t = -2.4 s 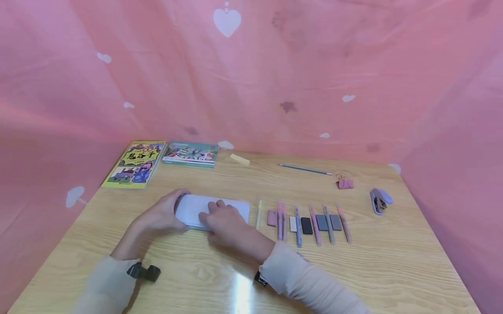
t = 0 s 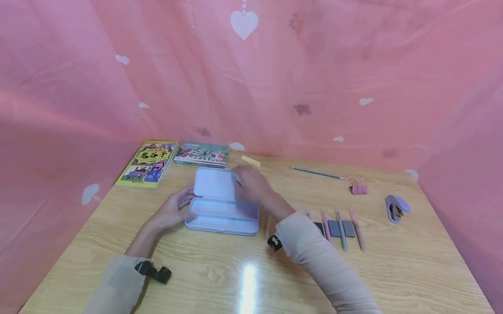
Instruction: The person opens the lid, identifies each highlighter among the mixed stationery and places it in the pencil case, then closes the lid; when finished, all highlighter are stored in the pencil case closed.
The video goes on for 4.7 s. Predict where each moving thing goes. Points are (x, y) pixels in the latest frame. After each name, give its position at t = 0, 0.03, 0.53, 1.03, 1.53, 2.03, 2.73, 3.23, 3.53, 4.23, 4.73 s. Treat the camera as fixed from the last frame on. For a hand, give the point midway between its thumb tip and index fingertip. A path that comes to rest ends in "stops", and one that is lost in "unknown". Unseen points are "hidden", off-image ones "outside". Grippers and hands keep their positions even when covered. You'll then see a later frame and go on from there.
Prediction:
yellow highlighter: (268, 223) (268, 223) (268, 223) (273, 218) (260, 191) (217, 195) (209, 212) stops
pink-purple highlighter: (290, 229) (290, 229) (290, 229) (290, 229) (290, 229) (290, 229) (290, 229) (290, 229) (290, 229) (290, 229) (297, 207)
right hand: (243, 177) (244, 176) (282, 207) (279, 207) (262, 188) (217, 195) (213, 210) (238, 196) (284, 195) (298, 214) (289, 192)

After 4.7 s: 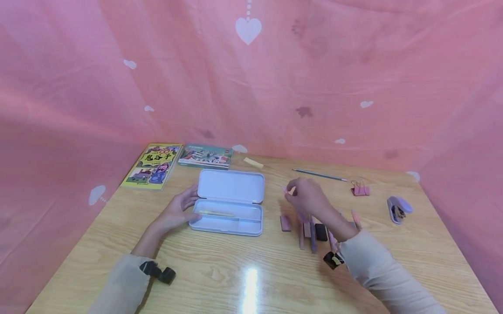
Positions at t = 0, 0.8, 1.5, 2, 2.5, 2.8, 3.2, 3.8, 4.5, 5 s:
pink-purple highlighter: (299, 206) (221, 196) (215, 206) stops
peach highlighter: (302, 233) (302, 233) (302, 233) (302, 233) (302, 233) (302, 233) (298, 232) (295, 204) (222, 202) (216, 208)
right hand: (292, 193) (218, 193) (212, 208) (220, 198) (292, 197) (308, 209) (307, 219) (296, 195) (220, 199) (212, 206)

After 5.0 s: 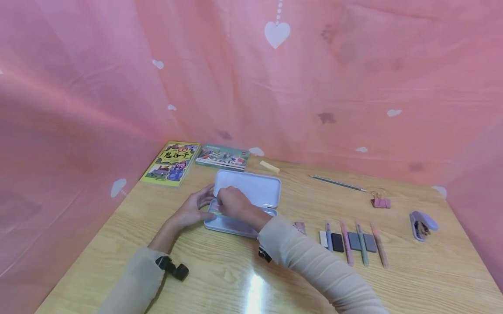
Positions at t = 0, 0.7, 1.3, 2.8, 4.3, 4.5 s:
blue highlighter: (329, 236) (333, 241) (335, 244) (248, 201) (234, 207) (234, 207)
right hand: (228, 207) (279, 199) (340, 229) (242, 197) (315, 201) (338, 209)

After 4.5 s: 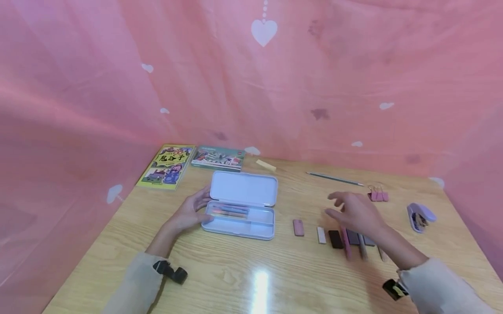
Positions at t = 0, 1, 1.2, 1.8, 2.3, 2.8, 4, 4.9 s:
pink highlighter: (346, 242) (347, 234) (353, 224) (275, 202) (253, 214) (252, 218) stops
gray-green highlighter: (362, 245) (362, 245) (362, 245) (362, 245) (362, 245) (362, 245) (362, 245) (368, 228)
right hand: (334, 205) (345, 216) (346, 210) (270, 194) (247, 210) (251, 215) (368, 223) (363, 210)

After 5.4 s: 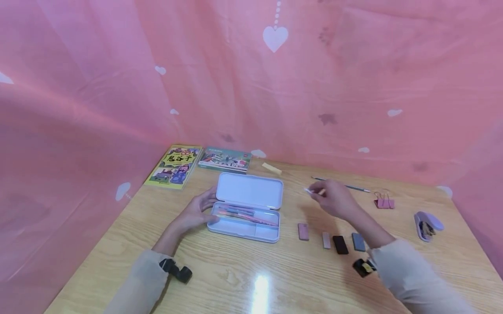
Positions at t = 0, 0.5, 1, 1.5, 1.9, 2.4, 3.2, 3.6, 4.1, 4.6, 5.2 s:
gray-green highlighter: (322, 200) (265, 201) (258, 215) stops
coral highlighter: (384, 247) (384, 247) (384, 247) (384, 247) (384, 247) (390, 245) (383, 219) (318, 199) (268, 200) (257, 210) (259, 212)
right hand: (317, 193) (257, 198) (259, 213) (278, 205) (356, 210) (389, 231) (374, 208) (309, 194) (260, 198) (261, 211) (293, 199)

